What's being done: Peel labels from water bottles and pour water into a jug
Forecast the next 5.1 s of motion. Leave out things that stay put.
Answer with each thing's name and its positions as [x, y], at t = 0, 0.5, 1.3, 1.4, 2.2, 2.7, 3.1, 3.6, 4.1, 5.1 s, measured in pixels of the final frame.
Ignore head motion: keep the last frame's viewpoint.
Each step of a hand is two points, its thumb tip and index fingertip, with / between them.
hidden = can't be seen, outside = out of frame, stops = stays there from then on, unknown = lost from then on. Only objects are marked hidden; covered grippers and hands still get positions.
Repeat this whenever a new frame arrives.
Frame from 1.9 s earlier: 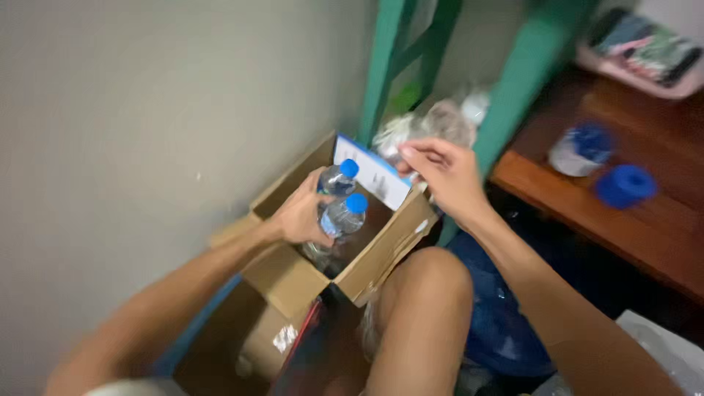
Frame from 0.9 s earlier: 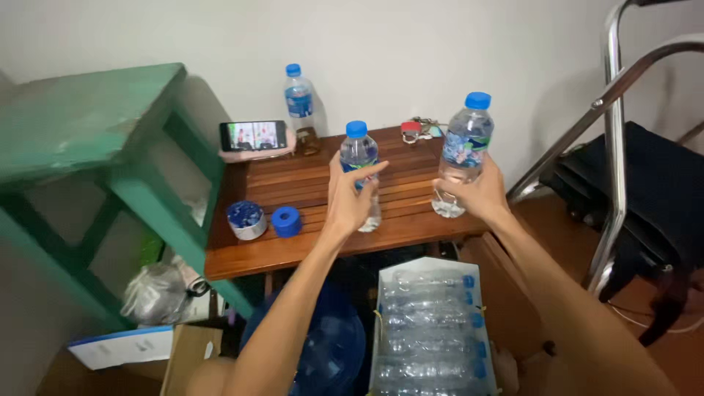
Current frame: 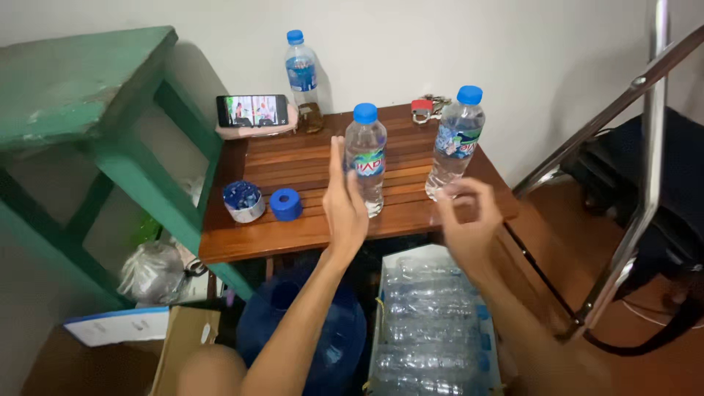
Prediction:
clear plastic water bottle: [366, 163] [363, 162] [381, 159] stops
blue plastic bottle label: [366, 162] [354, 172] [329, 232] [347, 230] [356, 219] [349, 220] [351, 232] [339, 217] [339, 224] [323, 225]
small blue bottle cap: [365, 112] [363, 111] [388, 109] stops
left hand: [350, 172]/[331, 137] [338, 170]/[338, 170] [320, 233]/[323, 229] [329, 237]/[332, 232] [336, 234]/[342, 242] [336, 238]/[344, 242] [356, 250]/[348, 236] [353, 253]/[343, 234] [360, 257]/[348, 241] [356, 252]/[347, 240]
right hand: [437, 191]/[454, 181] [349, 190]/[378, 134] [383, 220]/[368, 217] [390, 224]/[381, 214] [385, 236]/[384, 233] [363, 258]/[370, 259] [363, 260]/[373, 243] [359, 263]/[356, 247] stops

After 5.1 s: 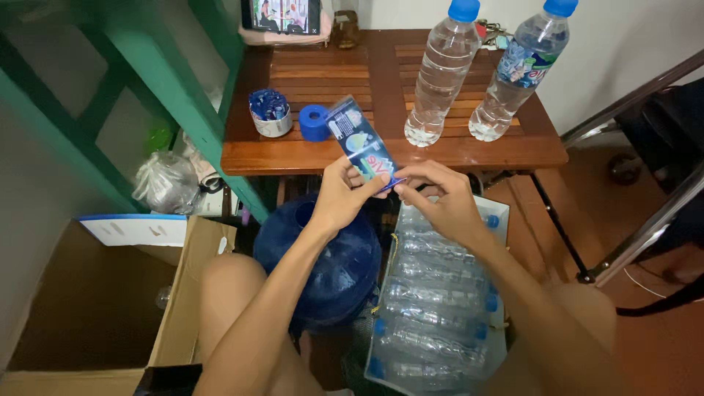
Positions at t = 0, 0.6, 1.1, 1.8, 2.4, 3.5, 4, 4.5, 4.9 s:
blue plastic bottle label: [362, 144] [360, 149] [376, 148] [382, 153] [377, 151] [384, 162] [377, 168] stops
left hand: [393, 178]/[383, 165] [391, 176]/[386, 176] [401, 188]/[393, 163] [398, 184]/[388, 176] [392, 171]/[385, 174] [405, 179]/[390, 184] [395, 170]/[384, 162] [386, 165]/[375, 157] [389, 163]/[378, 150]
right hand: [398, 186]/[396, 171] [396, 189]/[395, 172] [399, 186]/[397, 178] [402, 183]/[403, 176] [398, 184]/[400, 164] [391, 188]/[404, 158] [386, 189]/[404, 155] [387, 191]/[410, 156] [390, 195]/[412, 156]

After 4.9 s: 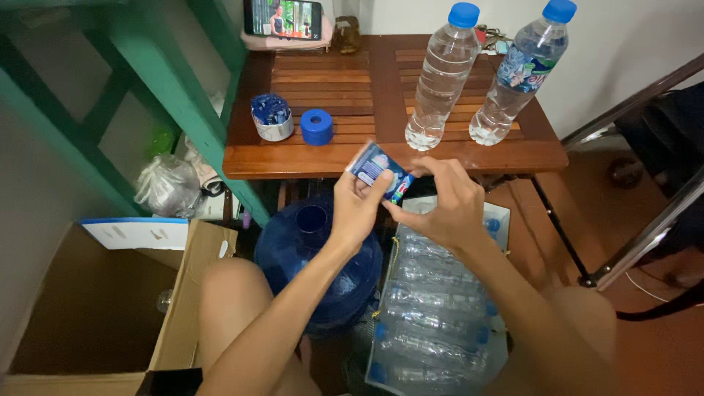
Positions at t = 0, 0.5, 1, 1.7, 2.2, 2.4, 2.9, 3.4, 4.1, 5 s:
blue plastic bottle label: [381, 173] [381, 174] [382, 180] [381, 180] [386, 182] [384, 182] [394, 183] [388, 180] [400, 184] [400, 189]
left hand: [391, 167]/[379, 154] [399, 186]/[383, 172] [409, 191]/[389, 176] [397, 169]/[402, 181] [387, 176]/[391, 190] [384, 174]/[386, 175] [407, 193]/[392, 176] [401, 186]/[395, 173] [404, 197]/[396, 187] [408, 199]/[405, 186]

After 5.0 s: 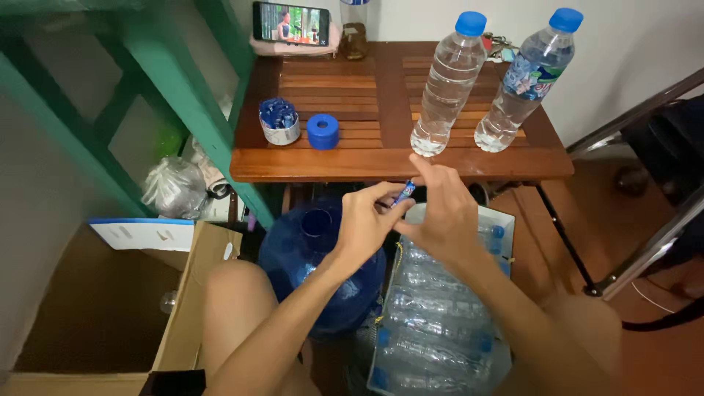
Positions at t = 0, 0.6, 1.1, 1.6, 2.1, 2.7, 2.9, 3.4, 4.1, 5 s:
clear plastic water bottle: [449, 87] [449, 87] [449, 87] [449, 87] [449, 87] [449, 87] [449, 87] [449, 87] [449, 87] [416, 229]
blue plastic bottle label: [404, 194] [403, 197] [402, 199] [388, 175] [313, 138] [279, 107] [273, 110] [268, 111] hidden hidden
small blue bottle cap: [471, 23] [471, 23] [471, 23] [471, 23] [471, 23] [471, 23] [471, 23] [471, 23] [471, 23] [408, 195]
left hand: [412, 203]/[409, 191] [398, 190]/[402, 189] [404, 202]/[406, 194] [382, 177]/[392, 171] [305, 140]/[320, 138] [290, 144]/[237, 101] [294, 139]/[243, 99] [290, 138]/[248, 103] [275, 117]/[238, 90] [394, 189]/[415, 170]
right hand: [403, 202]/[412, 157] [401, 210]/[407, 154] [406, 206]/[406, 155] [393, 187]/[407, 146] [313, 143]/[315, 122] [274, 113]/[276, 102] [272, 116]/[275, 104] [269, 122]/[266, 106] [409, 102]/[450, 88] [401, 264]/[402, 223]

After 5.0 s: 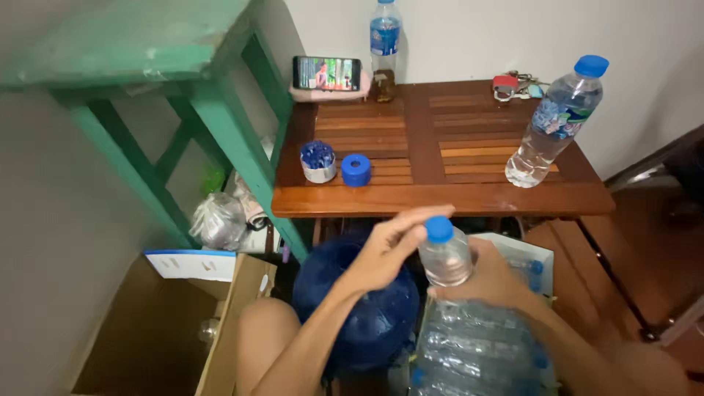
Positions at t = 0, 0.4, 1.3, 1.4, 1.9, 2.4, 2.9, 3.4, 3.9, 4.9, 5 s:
clear plastic water bottle: [448, 262] [434, 265] [414, 250] [412, 248] [416, 257] [410, 258] [413, 258] [418, 256] [419, 254] stops
small blue bottle cap: [439, 229] [427, 230] [394, 225] [388, 222] [308, 214] [314, 216] [316, 216] [318, 217] [325, 218] [334, 219] [337, 218]
left hand: [426, 225]/[446, 206] [432, 234]/[447, 216] [432, 221]/[395, 206] [425, 217]/[396, 211] [296, 187]/[314, 209] [304, 189]/[321, 212] [305, 190]/[322, 212] [308, 190]/[325, 212] [317, 192]/[331, 213] [329, 194]/[340, 216] [330, 194]/[341, 215]
right hand: [433, 297]/[433, 256] [423, 295]/[422, 258] [388, 269]/[411, 236] [386, 269]/[405, 239] [393, 274]/[404, 237] [398, 276]/[399, 235] [397, 271]/[400, 234] [410, 276]/[401, 232] [415, 271]/[401, 230] stops

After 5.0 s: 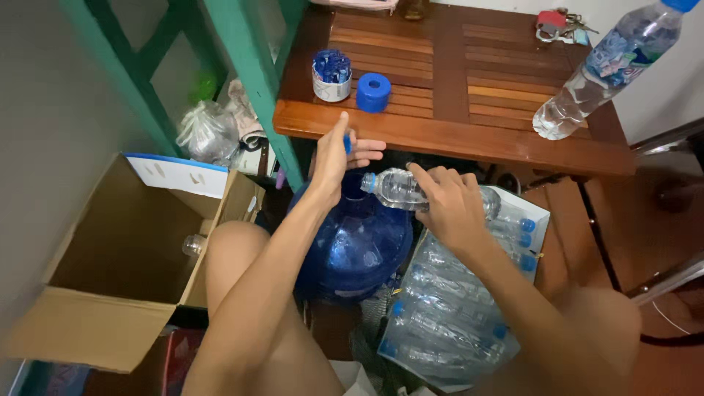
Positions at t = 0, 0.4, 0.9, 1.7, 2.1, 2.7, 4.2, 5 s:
clear plastic water bottle: [430, 194] [430, 194] [433, 194] [437, 191] [441, 192] [443, 191] [447, 186] [451, 175]
small blue bottle cap: [348, 143] [351, 145] [349, 145] [343, 140] [345, 141] [340, 139] [324, 128] [317, 120]
left hand: [343, 114]/[353, 141] [349, 114]/[357, 142] [347, 116]/[355, 142] [341, 110]/[348, 138] [343, 112]/[350, 140] [337, 109]/[345, 136] [323, 110]/[337, 124] [314, 99]/[327, 114]
right hand: [423, 212]/[412, 167] [422, 214]/[413, 168] [424, 213]/[414, 168] [429, 209]/[417, 167] [435, 209]/[421, 168] [437, 212]/[425, 171] [440, 209]/[424, 168] [434, 175]/[423, 164]

